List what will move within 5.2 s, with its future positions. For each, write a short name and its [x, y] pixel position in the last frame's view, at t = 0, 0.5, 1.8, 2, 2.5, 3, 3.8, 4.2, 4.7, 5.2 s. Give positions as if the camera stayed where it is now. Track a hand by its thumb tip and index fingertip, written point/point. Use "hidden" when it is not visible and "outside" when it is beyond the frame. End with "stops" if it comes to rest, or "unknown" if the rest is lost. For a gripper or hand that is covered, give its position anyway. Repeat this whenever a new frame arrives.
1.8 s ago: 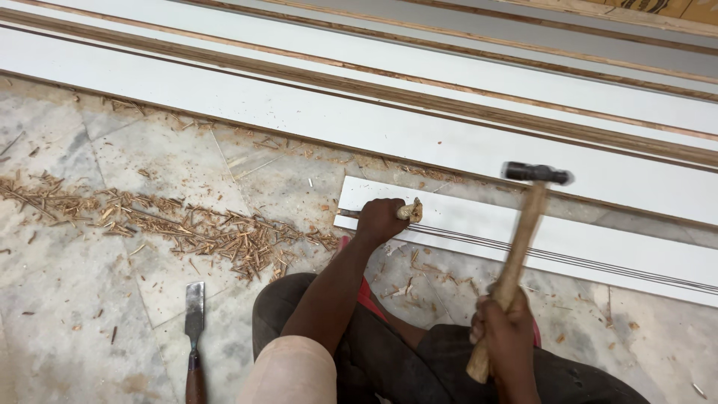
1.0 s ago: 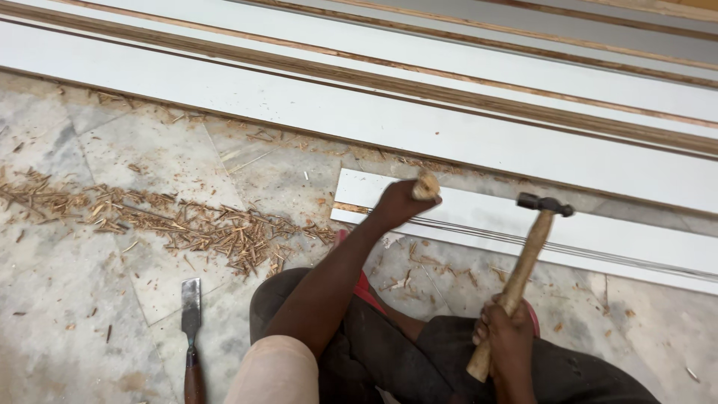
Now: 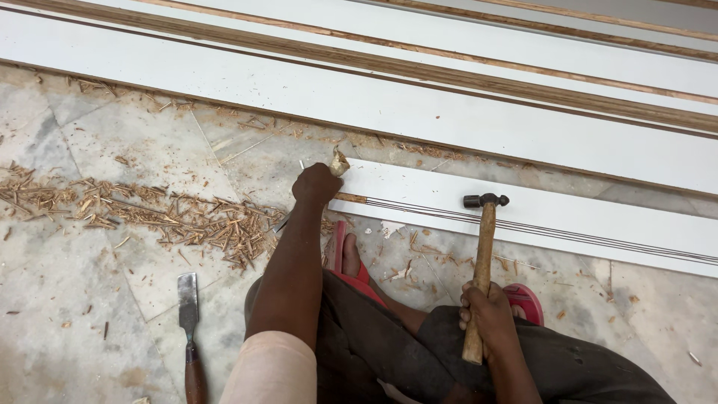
ball-peen hammer with wooden handle: [484, 263] [489, 259] [494, 258] [518, 258] [512, 263] [524, 278] [518, 272] [554, 274] [532, 276] [519, 273]
chisel with pale mushroomed wooden handle: [323, 180] [344, 180] [430, 184] [440, 187] [442, 188] [445, 194] [445, 194] [440, 194] [436, 195] [435, 198]
white laminated board with dark scored lines: [527, 219] [548, 222] [588, 224] stops
left hand: [340, 182]/[328, 180] [366, 184]/[355, 188] [461, 197]/[450, 192] [465, 201]/[459, 192] [465, 203]/[461, 189] [462, 209]/[460, 185] [450, 211]/[455, 189] [446, 210]/[451, 190] [438, 208]/[446, 188] [433, 212]/[443, 195]
right hand: [465, 287]/[466, 288] [469, 281]/[470, 283] [473, 279]/[474, 282] [493, 290]/[496, 289] [496, 313]/[504, 305] [502, 315]/[505, 310] [495, 308]/[501, 304] [500, 310]/[500, 308] [494, 307]/[499, 305] [489, 305]/[492, 299]

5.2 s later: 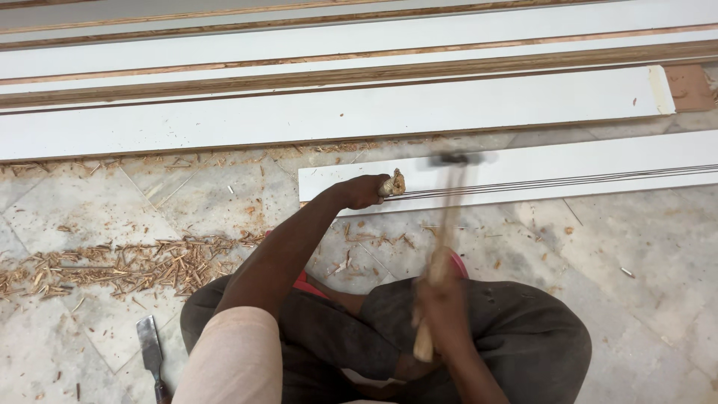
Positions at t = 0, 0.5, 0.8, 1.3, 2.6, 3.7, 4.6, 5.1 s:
ball-peen hammer with wooden handle: [444, 240] [412, 253] [439, 239] [432, 242] [435, 220] [464, 220] [444, 227] [454, 223]
chisel with pale mushroomed wooden handle: [378, 189] [357, 199] [321, 182] [343, 175] [355, 177] [355, 185] [361, 186] [363, 187]
left hand: [379, 203]/[387, 184] [356, 203]/[364, 195] [328, 190]/[325, 177] [356, 184]/[351, 172] [364, 185]/[357, 167] [356, 192]/[361, 179] [361, 194]/[372, 175] [360, 194]/[371, 181]
right hand: [421, 278]/[426, 272] [405, 285]/[408, 281] [421, 272]/[423, 268] [415, 274]/[419, 270] [416, 270]/[424, 266] [441, 263]/[445, 255] [425, 268]/[429, 261] [429, 264]/[432, 257]

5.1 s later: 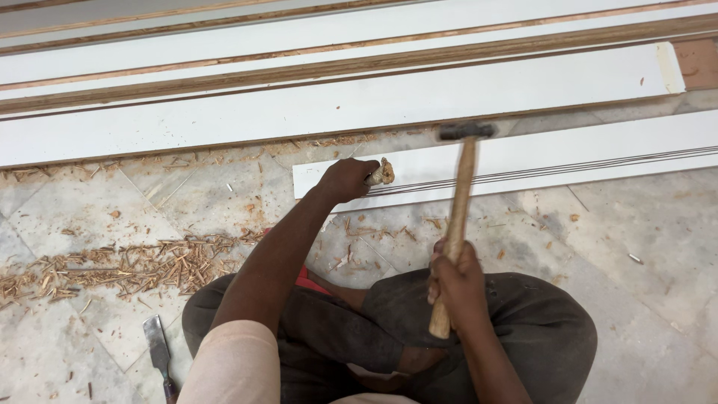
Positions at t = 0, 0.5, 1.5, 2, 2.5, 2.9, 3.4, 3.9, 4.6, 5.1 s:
ball-peen hammer with wooden handle: [458, 215] [468, 213] [464, 215] [422, 240] [418, 244] [437, 259] [436, 263] [420, 255] [423, 243] [425, 241]
chisel with pale mushroomed wooden handle: [367, 180] [367, 181] [362, 182] [285, 173] [265, 151] [260, 150] [283, 167] [290, 160] [309, 170] [320, 170]
left hand: [364, 187]/[375, 173] [363, 187]/[372, 177] [355, 190]/[363, 183] [291, 173]/[289, 162] [284, 158]/[283, 148] [279, 157]/[276, 141] [298, 168]/[294, 159] [303, 164]/[295, 142] [315, 179]/[306, 152] [323, 181]/[320, 152]
right hand: [433, 258]/[436, 250] [436, 260]/[440, 252] [430, 259]/[435, 252] [407, 268]/[411, 268] [414, 277]/[412, 279] [432, 292]/[433, 292] [431, 304]/[432, 300] [415, 280]/[414, 277] [417, 262]/[418, 262] [419, 263]/[421, 259]

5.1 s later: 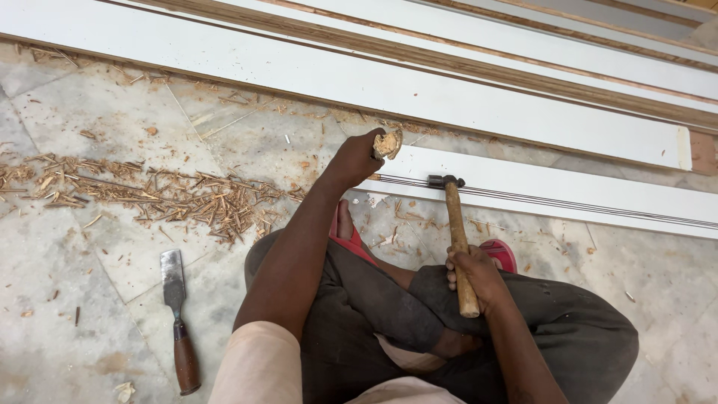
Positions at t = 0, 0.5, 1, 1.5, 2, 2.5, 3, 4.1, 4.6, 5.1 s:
ball-peen hammer with wooden handle: [459, 237] [498, 178] [499, 168] [480, 176] [476, 190] [437, 205] [475, 237] [449, 196] [503, 259] [541, 238]
chisel with pale mushroomed wooden handle: [380, 151] [382, 147] [385, 145] [386, 147] [386, 151] [384, 153] [365, 125] [380, 137] [414, 188] [412, 175]
left hand: [382, 162]/[386, 135] [385, 158]/[386, 135] [388, 155]/[383, 139] [391, 155]/[390, 136] [392, 160]/[392, 143] [393, 161]/[390, 144] [375, 128]/[365, 115] [390, 148]/[384, 131] [425, 196]/[432, 186] [429, 181]/[427, 169]
right hand: [451, 254]/[448, 252] [460, 243]/[479, 223] [459, 240]/[478, 220] [468, 239]/[472, 228] [465, 247]/[468, 233] [439, 250]/[448, 240] [467, 275]/[468, 269] [447, 244]/[451, 236] [485, 282]/[483, 280] [504, 276]/[504, 269]

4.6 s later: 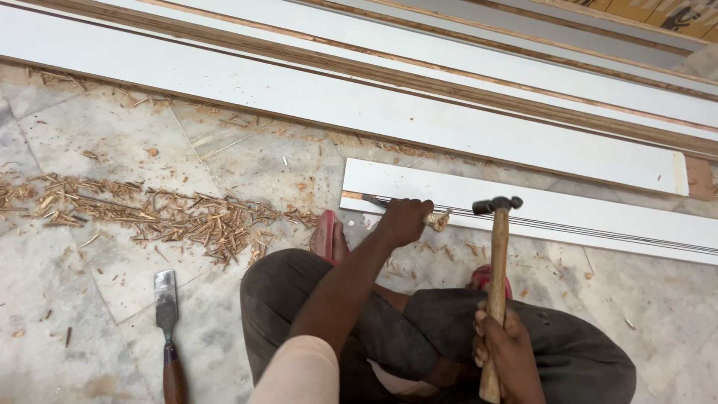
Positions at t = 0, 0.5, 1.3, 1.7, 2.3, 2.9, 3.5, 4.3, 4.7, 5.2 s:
ball-peen hammer with wooden handle: [497, 286] [534, 267] [468, 280] [534, 266] [534, 259] [480, 266] [600, 251] [513, 258] [510, 271] [472, 272]
chisel with pale mushroomed wooden handle: [409, 211] [407, 199] [402, 200] [404, 198] [399, 196] [398, 195] [400, 197] [398, 194] [393, 194] [390, 198]
left hand: [420, 219]/[427, 209] [424, 205]/[422, 194] [421, 209]/[417, 197] [419, 205]/[418, 191] [418, 203]/[415, 189] [415, 204]/[410, 191] [417, 204]/[413, 191] [415, 203]/[412, 191] [410, 203]/[408, 190] [408, 206]/[406, 194]
right hand: [479, 309]/[477, 307] [497, 304]/[498, 297] [460, 307]/[459, 304] [508, 303]/[505, 295] [503, 300]/[500, 292] [468, 300]/[464, 294] [548, 300]/[548, 288] [472, 298]/[474, 290] [488, 304]/[484, 297] [458, 298]/[454, 296]

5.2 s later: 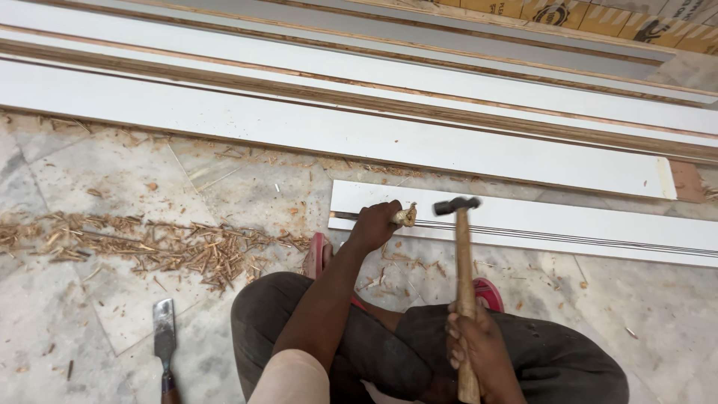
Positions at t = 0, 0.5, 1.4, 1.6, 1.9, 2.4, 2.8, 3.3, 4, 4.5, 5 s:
ball-peen hammer with wooden handle: [464, 286] [489, 292] [449, 291] [448, 290] [454, 289] [454, 265] [660, 364] [647, 214] [558, 260] [518, 271] [495, 277]
chisel with pale mushroomed wooden handle: [384, 217] [370, 186] [391, 196] [395, 197] [400, 196] [402, 198] [401, 199] [400, 199] [399, 206] stops
left hand: [401, 224]/[398, 212] [381, 189]/[373, 170] [407, 202]/[399, 193] [409, 204]/[399, 194] [409, 205]/[402, 193] [410, 207]/[407, 198] [405, 208]/[405, 195] [406, 208]/[402, 197] [402, 217]/[400, 209] stops
right hand: [452, 313]/[449, 311] [471, 316]/[470, 313] [435, 306]/[438, 313] [434, 306]/[438, 313] [440, 310]/[442, 315] [445, 306]/[446, 298] [612, 309]/[619, 287] [574, 304]/[571, 302] [490, 308]/[489, 305] [466, 317]/[465, 318] [461, 316]/[461, 316]

